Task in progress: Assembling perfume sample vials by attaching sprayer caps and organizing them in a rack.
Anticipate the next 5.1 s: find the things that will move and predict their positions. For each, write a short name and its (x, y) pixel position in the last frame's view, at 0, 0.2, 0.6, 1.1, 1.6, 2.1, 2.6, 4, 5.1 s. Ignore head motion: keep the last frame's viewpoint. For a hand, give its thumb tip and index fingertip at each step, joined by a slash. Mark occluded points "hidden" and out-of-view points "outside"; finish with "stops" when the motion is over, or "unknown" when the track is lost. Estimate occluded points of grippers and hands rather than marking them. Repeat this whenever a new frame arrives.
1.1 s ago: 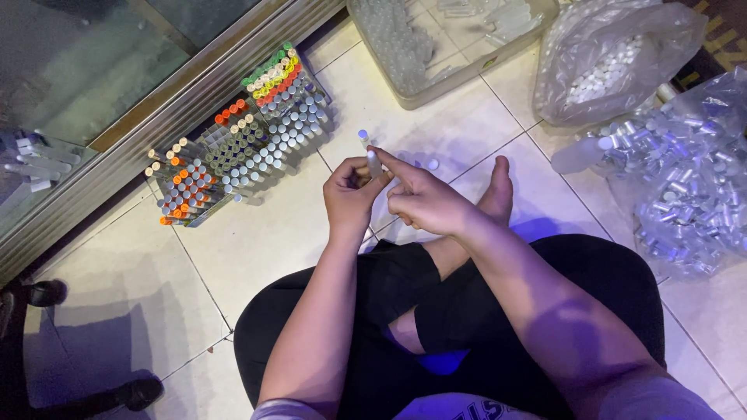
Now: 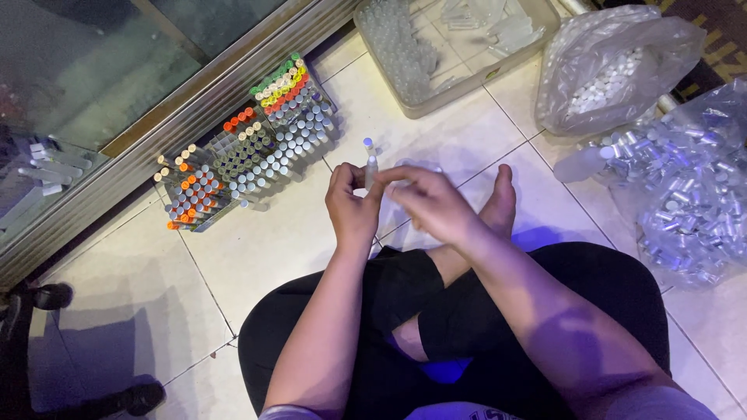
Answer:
frosted glass vial: (371, 173) (380, 173) (391, 176) (397, 181) (394, 179) (387, 180) (391, 186) stops
silver vial cap: hidden hidden hidden hidden (421, 150) (404, 168) (410, 174) (408, 175) (406, 179)
left hand: (389, 177)/(365, 184) (401, 181)/(377, 178) (408, 186)/(398, 173) (404, 192)/(405, 177) (401, 187)/(406, 180) (398, 181)/(394, 165) (406, 187)/(402, 174) stops
right hand: (394, 195)/(381, 185) (416, 154)/(411, 183) (392, 176)/(391, 164) (417, 147)/(414, 169) (409, 156)/(411, 147) (413, 165)/(399, 155) (415, 154)/(411, 166) (418, 172)/(412, 168) (412, 173)/(411, 171)

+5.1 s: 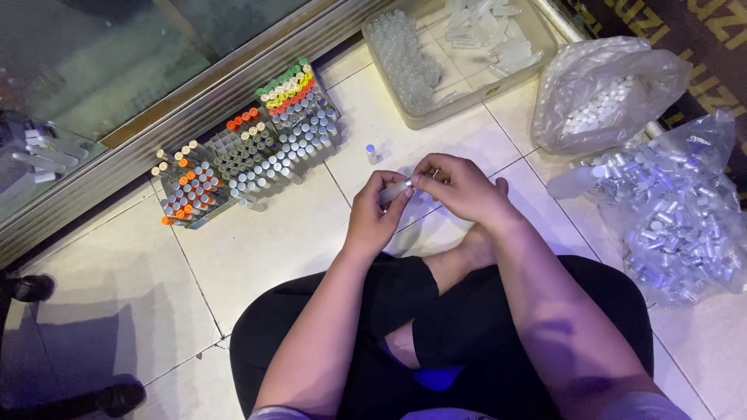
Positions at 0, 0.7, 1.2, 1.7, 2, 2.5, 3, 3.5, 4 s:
frosted glass vial: (394, 190) (393, 193) (393, 194) (364, 149) hidden hidden hidden (361, 156) hidden
silver vial cap: (410, 183) (411, 186) (417, 183) hidden hidden hidden hidden (361, 150) hidden
left hand: (408, 190)/(402, 179) (408, 192)/(400, 184) (407, 199)/(393, 178) (353, 198)/(344, 189) (360, 194)/(352, 188) (361, 188)/(356, 181) (357, 186)/(352, 177) (348, 175)/(353, 161) (320, 169)/(333, 142)
right hand: (416, 178)/(415, 176) (414, 183)/(408, 183) (410, 191)/(404, 181) (367, 156)/(364, 148) (357, 154)/(355, 147) (365, 157)/(362, 153) (360, 161)/(354, 146) (399, 154)/(397, 135) (317, 184)/(323, 157)

